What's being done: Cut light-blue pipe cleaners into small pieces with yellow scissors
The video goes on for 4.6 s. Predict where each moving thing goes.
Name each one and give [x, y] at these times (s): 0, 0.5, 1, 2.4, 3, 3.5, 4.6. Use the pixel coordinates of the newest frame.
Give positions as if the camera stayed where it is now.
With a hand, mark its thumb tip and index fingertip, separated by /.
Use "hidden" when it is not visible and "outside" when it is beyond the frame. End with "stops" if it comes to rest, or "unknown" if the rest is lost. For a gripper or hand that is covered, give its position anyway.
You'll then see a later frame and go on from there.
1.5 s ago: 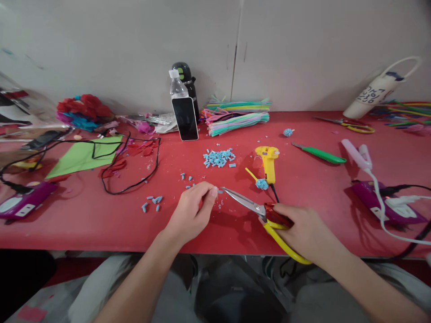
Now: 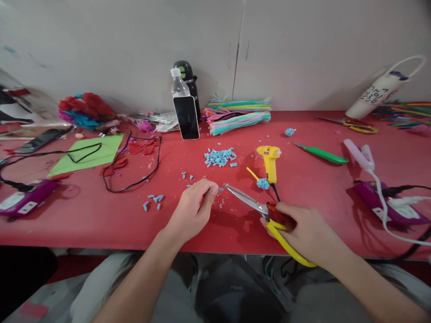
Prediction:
large scissors with yellow and red handles: [265, 210] [264, 209] [263, 210] [280, 212] [288, 208] [276, 209] [258, 211]
short light-blue pipe cleaner piece: [221, 189] [220, 190] hidden [165, 193] stops
short light-blue pipe cleaner piece: hidden hidden hidden hidden [224, 152] [220, 185] [217, 178]
left hand: [214, 191]/[213, 201] [213, 190]/[213, 200] [162, 191]/[148, 205] [231, 164]/[231, 161] [226, 155]/[225, 157] [218, 186]/[216, 189] [218, 183]/[219, 198]
right hand: [269, 223]/[283, 228] [270, 221]/[282, 226] [268, 221]/[281, 226] [291, 222]/[307, 227] [295, 218]/[315, 225] [275, 232]/[296, 233] [257, 227]/[280, 232]

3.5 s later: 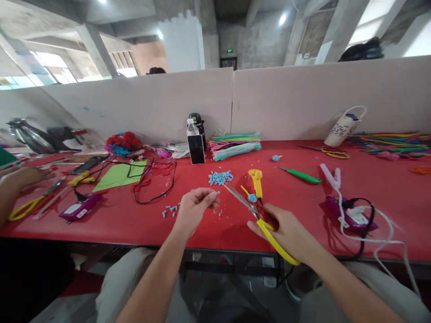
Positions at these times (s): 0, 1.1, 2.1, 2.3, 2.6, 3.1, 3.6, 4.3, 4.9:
large scissors with yellow and red handles: [255, 210] [245, 214] [247, 216] [247, 215] [246, 216] [247, 211] [256, 201] [252, 212] [252, 214]
short light-blue pipe cleaner piece: [218, 193] [217, 189] [226, 191] [226, 191] [227, 190] [229, 185] [218, 186] [217, 190] [218, 192]
left hand: [217, 193]/[216, 196] [217, 191]/[218, 202] [224, 193]/[225, 200] [224, 193]/[225, 201] [224, 194]/[225, 202] [227, 188]/[227, 196] [218, 187]/[219, 196] [214, 190]/[211, 201] [215, 192]/[212, 202]
right hand: [253, 224]/[268, 226] [244, 225]/[259, 228] [246, 223]/[256, 234] [246, 224]/[255, 233] [246, 223]/[254, 232] [245, 218]/[254, 229] [256, 214]/[268, 220] [253, 223]/[268, 227] [253, 225]/[270, 229]

